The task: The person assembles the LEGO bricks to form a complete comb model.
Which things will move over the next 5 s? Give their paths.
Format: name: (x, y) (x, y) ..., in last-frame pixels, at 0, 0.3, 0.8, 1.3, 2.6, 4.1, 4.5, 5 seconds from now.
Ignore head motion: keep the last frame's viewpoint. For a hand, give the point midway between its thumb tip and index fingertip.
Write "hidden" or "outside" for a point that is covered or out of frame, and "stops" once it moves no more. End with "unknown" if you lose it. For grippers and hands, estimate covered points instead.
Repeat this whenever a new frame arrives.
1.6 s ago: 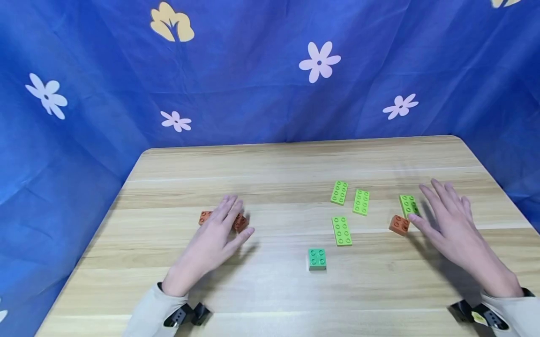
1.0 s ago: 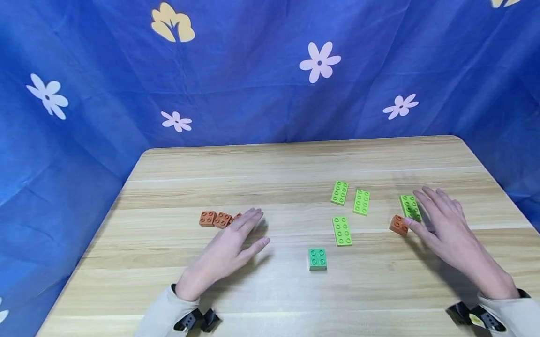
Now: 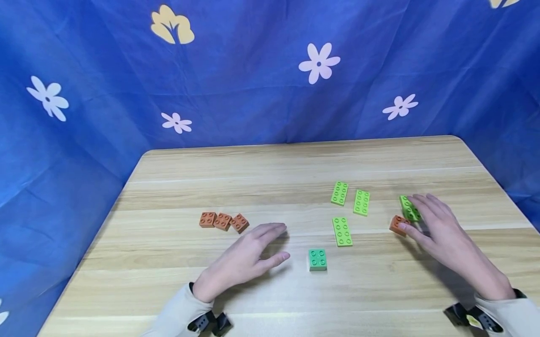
dark green square brick: (317, 259) (317, 259) (317, 259) (317, 259) (316, 255) (315, 250) stops
brown square brick: (399, 225) (399, 225) (399, 225) (400, 225) (400, 224) (377, 220) (367, 221) (354, 222)
left hand: (273, 241) (279, 246) (288, 254) (293, 257) (298, 257) (298, 252) stops
right hand: (392, 211) (389, 215) (387, 219) (385, 223) (387, 224) (363, 220) (354, 219) (339, 220)

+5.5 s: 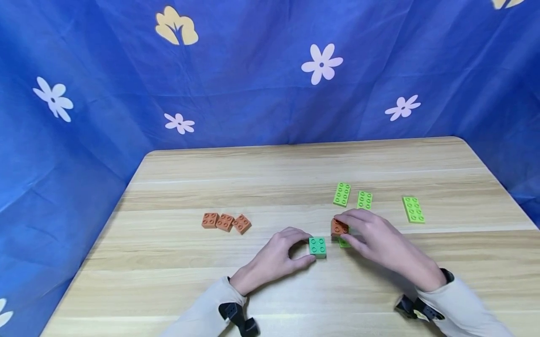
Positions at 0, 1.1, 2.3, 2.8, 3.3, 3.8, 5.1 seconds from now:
brown square brick: (339, 228) (321, 243) stops
right hand: (324, 228) (304, 244) (300, 245) (301, 245) (305, 245) (329, 230) (399, 208)

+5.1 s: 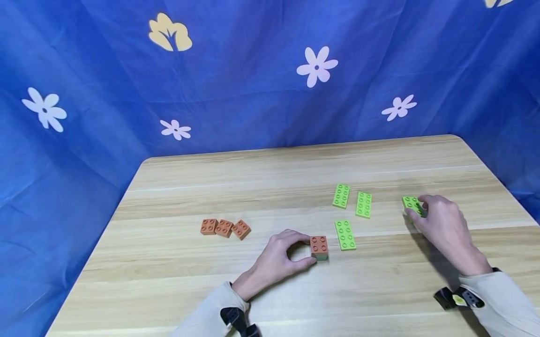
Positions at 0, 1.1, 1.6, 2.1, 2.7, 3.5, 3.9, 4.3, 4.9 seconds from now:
lime green rectangular plate: (413, 207) (413, 209) (412, 208) (407, 208) (390, 206) (366, 215) (353, 222) (343, 229) (334, 239)
right hand: (401, 206) (403, 218) (404, 215) (398, 214) (384, 211) (359, 217) (346, 224) (336, 230) (326, 239)

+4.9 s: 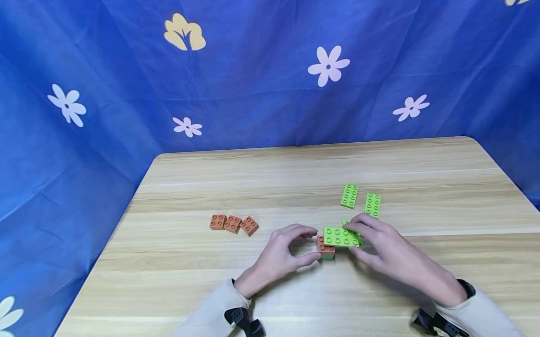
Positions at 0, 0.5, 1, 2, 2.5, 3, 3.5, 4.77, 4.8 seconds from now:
left hand: (305, 246) (309, 243) (309, 243) (308, 249) (309, 248) (307, 246) (308, 245) (287, 243) (286, 243)

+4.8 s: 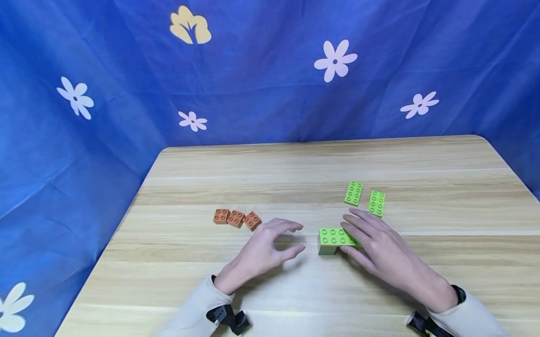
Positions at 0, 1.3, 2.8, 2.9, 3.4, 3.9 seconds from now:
brown square brick: (252, 221) (253, 220) (298, 222) (303, 223) (321, 230) (325, 233)
left hand: (288, 239) (241, 218) (289, 221) (294, 223) (313, 232) (317, 235)

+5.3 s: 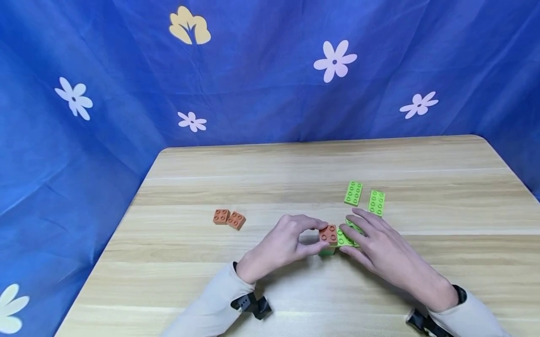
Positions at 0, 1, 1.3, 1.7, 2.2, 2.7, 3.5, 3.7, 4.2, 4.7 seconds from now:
right hand: (328, 239) (328, 239) (335, 238) (354, 225) (365, 219) (353, 225) (345, 232) (346, 235) (347, 231) (347, 224)

